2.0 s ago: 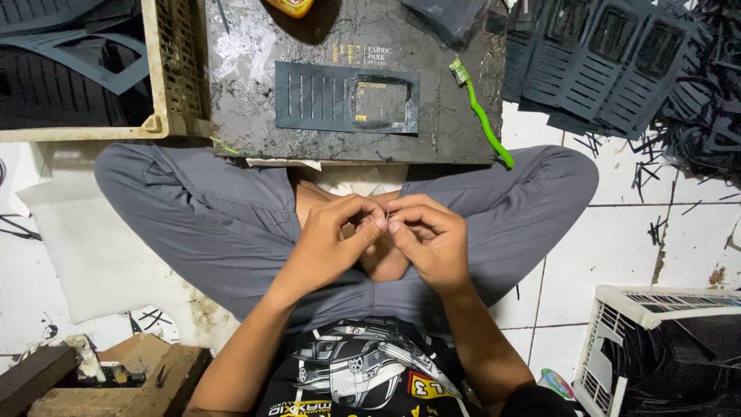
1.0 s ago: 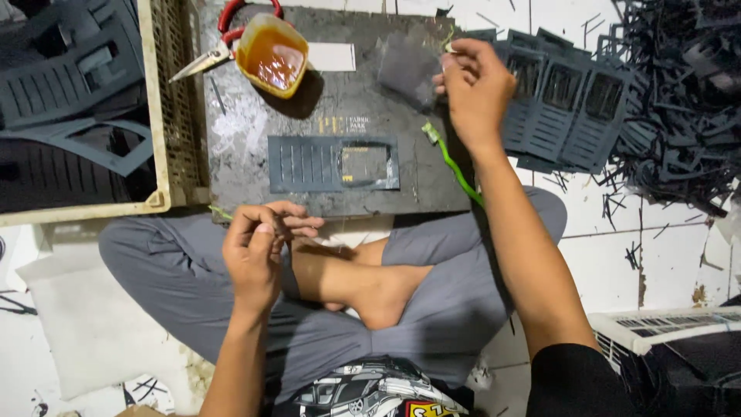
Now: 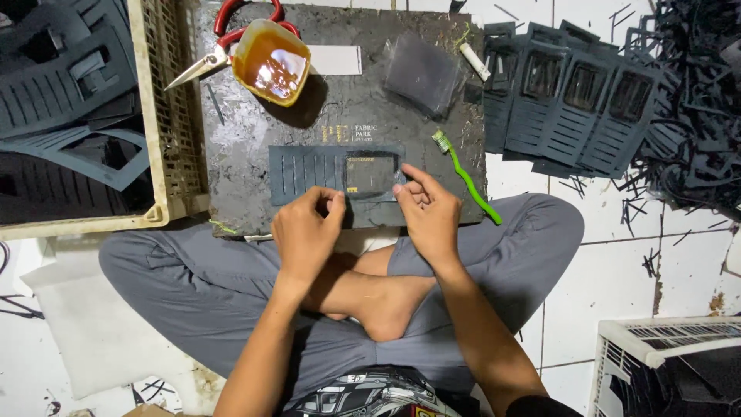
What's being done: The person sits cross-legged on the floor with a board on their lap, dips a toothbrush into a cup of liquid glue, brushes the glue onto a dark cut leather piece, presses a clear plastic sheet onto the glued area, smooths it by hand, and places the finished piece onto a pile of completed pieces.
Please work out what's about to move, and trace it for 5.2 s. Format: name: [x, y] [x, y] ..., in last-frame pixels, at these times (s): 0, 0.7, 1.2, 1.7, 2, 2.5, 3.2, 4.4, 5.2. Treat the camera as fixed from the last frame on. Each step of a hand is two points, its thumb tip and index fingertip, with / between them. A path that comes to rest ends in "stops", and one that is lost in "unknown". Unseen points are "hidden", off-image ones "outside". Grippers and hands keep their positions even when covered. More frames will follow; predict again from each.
left hand: [340, 196]/[335, 205] [339, 197]/[332, 207] [340, 200]/[331, 209] [341, 198]/[332, 186] [339, 199]/[343, 169] [338, 198]/[340, 159] [332, 198]/[332, 159] [332, 151]/[316, 144] [375, 156]/[365, 144]
right hand: [399, 191]/[404, 167] [398, 194]/[397, 177] [397, 195]/[396, 179] [397, 195]/[398, 184] [395, 203]/[385, 189] [388, 210]/[376, 192] [357, 175]/[349, 156] [345, 218]/[332, 197] [396, 187]/[384, 169]

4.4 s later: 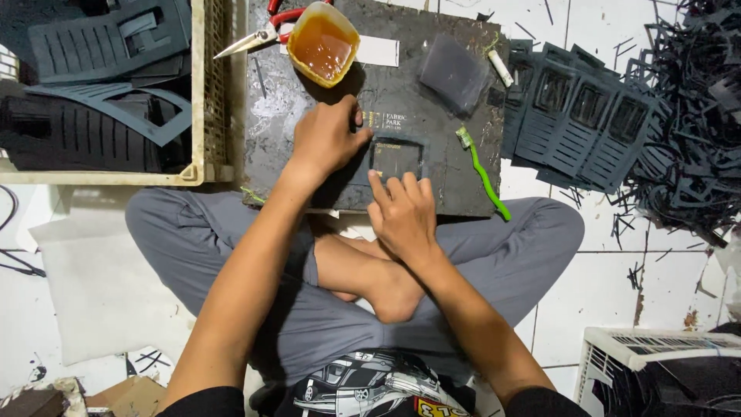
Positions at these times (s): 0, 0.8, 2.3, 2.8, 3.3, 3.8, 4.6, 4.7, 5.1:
dark slotted leather piece: [370, 155] [370, 155] [370, 155] [370, 155] [371, 148] [413, 197] [640, 128] [613, 129] [624, 130]
clear plastic sheet: [397, 158] hidden [405, 158] [405, 156] [401, 153] [432, 180] [661, 109] [629, 108] [664, 117]
left hand: [366, 133]/[352, 125] [408, 140]/[400, 128] [414, 140]/[401, 119] [392, 112]/[400, 106] [370, 144]/[367, 123] [387, 206]/[386, 195] [362, 195]/[367, 179] [364, 197]/[367, 181] [365, 189]/[361, 192]
right hand: [377, 194]/[367, 173] [425, 171]/[416, 153] [418, 202]/[406, 178] [438, 207]/[428, 183] [413, 223]/[411, 208] [438, 221]/[433, 208] [667, 136]/[675, 134] [653, 145]/[672, 148] [521, 190]/[526, 176]

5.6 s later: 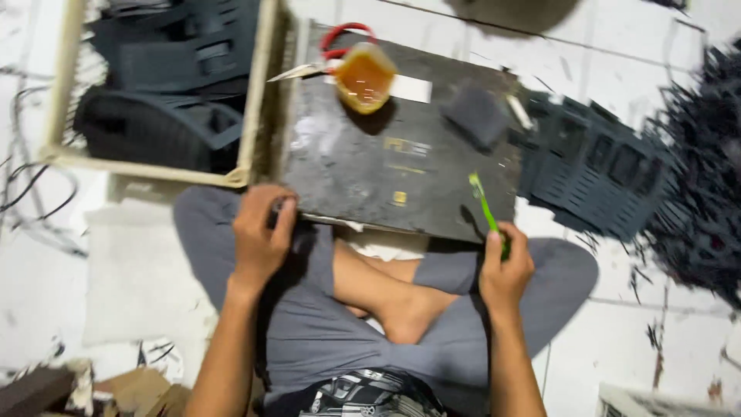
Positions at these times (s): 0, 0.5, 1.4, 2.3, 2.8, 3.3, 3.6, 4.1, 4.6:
green toothbrush: [486, 212] [423, 234] [457, 252] [401, 89] [426, 108] [409, 117] [406, 126] [404, 137] [412, 128]
dark slotted leather piece: [174, 112] [174, 112] [354, 172] [381, 170] stops
cup of amber glue: [365, 79] [365, 79] [365, 79] [365, 79] [389, 94] [392, 97] [391, 97] [391, 97] [385, 81]
left hand: [293, 198]/[294, 199] [175, 116]/[172, 101] [382, 189]/[382, 157] [390, 163]/[392, 149] [388, 127]/[365, 67] [385, 130]/[371, 76] [386, 129]/[369, 75] [390, 126]/[371, 76] [388, 117]/[362, 60]
right hand: [492, 235]/[498, 227] [432, 255]/[436, 242] [463, 272]/[464, 261] [427, 112]/[420, 98] [448, 138]/[446, 117] [431, 147]/[420, 131] [426, 156]/[417, 140] [423, 160]/[416, 148] [434, 166]/[430, 145]

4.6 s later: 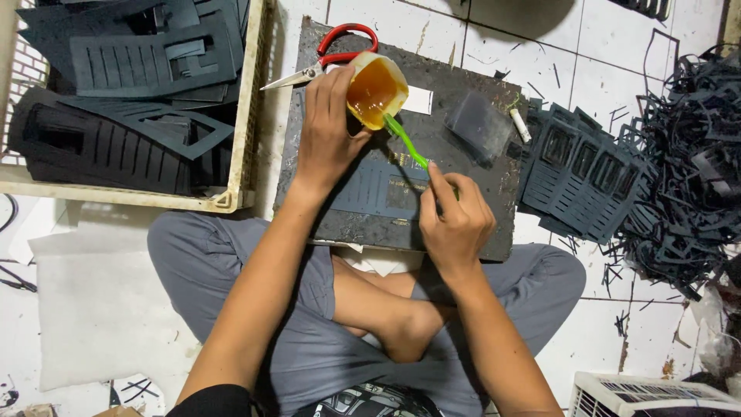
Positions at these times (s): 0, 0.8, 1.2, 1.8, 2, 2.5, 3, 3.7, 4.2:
green toothbrush: [411, 146] [427, 156] [467, 176] [500, 174] [471, 153] [422, 132] [428, 140] [572, 220] [507, 223]
cup of amber glue: [376, 90] [368, 82] [369, 83] [362, 86] stops
left hand: [375, 126]/[353, 68] [368, 120]/[339, 55] [367, 122]/[337, 55] [360, 131]/[315, 62] [341, 148]/[308, 89] [363, 189]/[366, 173] [364, 185]/[367, 173] [369, 193]/[372, 175] [374, 195]/[379, 174]
right hand: [433, 187]/[431, 166] [449, 192]/[451, 173] [487, 211]/[487, 195] [514, 216]/[520, 200] [482, 191]/[477, 188] [447, 153]/[434, 139] [458, 172]/[449, 158] [574, 250]/[580, 233] [520, 241]/[515, 231]

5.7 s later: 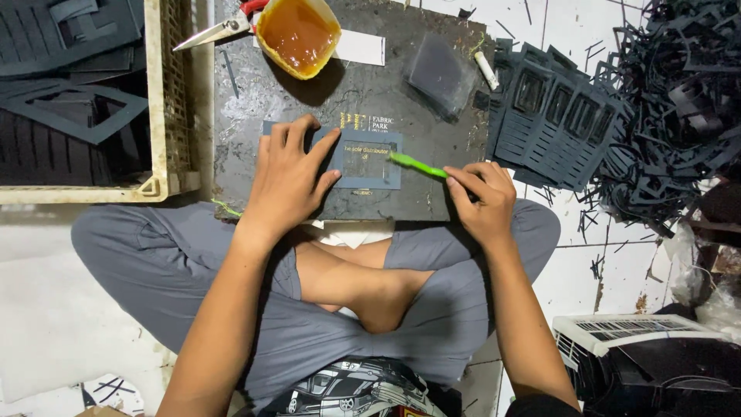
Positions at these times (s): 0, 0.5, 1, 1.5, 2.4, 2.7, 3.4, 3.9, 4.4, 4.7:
green toothbrush: [431, 170] [428, 190] [409, 203] [397, 206] [331, 57] [331, 58] [416, 162] [375, 205] [377, 210] [407, 209]
left hand: [338, 174]/[339, 132] [338, 174]/[337, 133] [336, 177]/[337, 133] [332, 176]/[333, 131] [326, 173]/[331, 133] [324, 169]/[329, 133] [324, 166]/[327, 132] [331, 171]/[329, 132] stops
right hand: [448, 176]/[444, 170] [449, 194]/[443, 188] [424, 223]/[423, 214] [411, 223]/[410, 215] [357, 73]/[350, 65] [362, 78]/[360, 71] [437, 193]/[430, 184] [391, 226]/[391, 216] [391, 230]/[390, 219] [420, 230]/[419, 222]

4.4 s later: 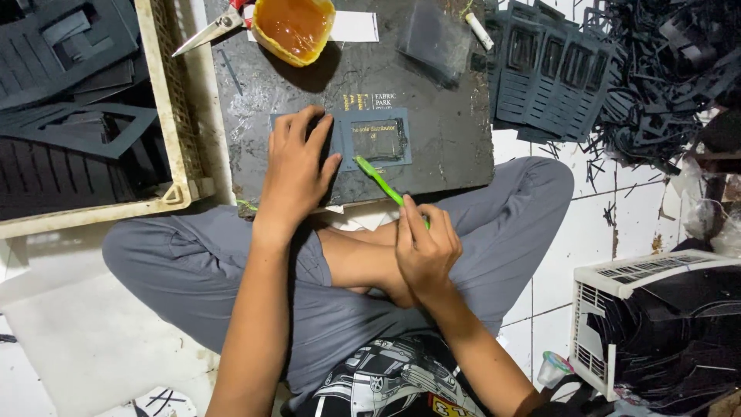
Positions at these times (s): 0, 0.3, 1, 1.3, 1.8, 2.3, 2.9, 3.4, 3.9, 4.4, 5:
green toothbrush: [389, 190] [418, 184] [343, 55] [323, 34] [353, 71] [391, 138] [383, 150] [380, 129] [383, 155] [385, 169] [388, 108]
left hand: [338, 159]/[333, 120] [338, 156]/[332, 118] [330, 154]/[329, 119] stops
right hand: [405, 207]/[403, 196] [433, 204]/[432, 195] [377, 75]/[374, 67] [356, 43]/[350, 33] [389, 92]/[381, 85] [417, 143]/[412, 140] [407, 154]/[402, 151] [402, 136]/[399, 135] [406, 162]/[405, 163] [406, 180]/[405, 178] [417, 131]/[411, 119]

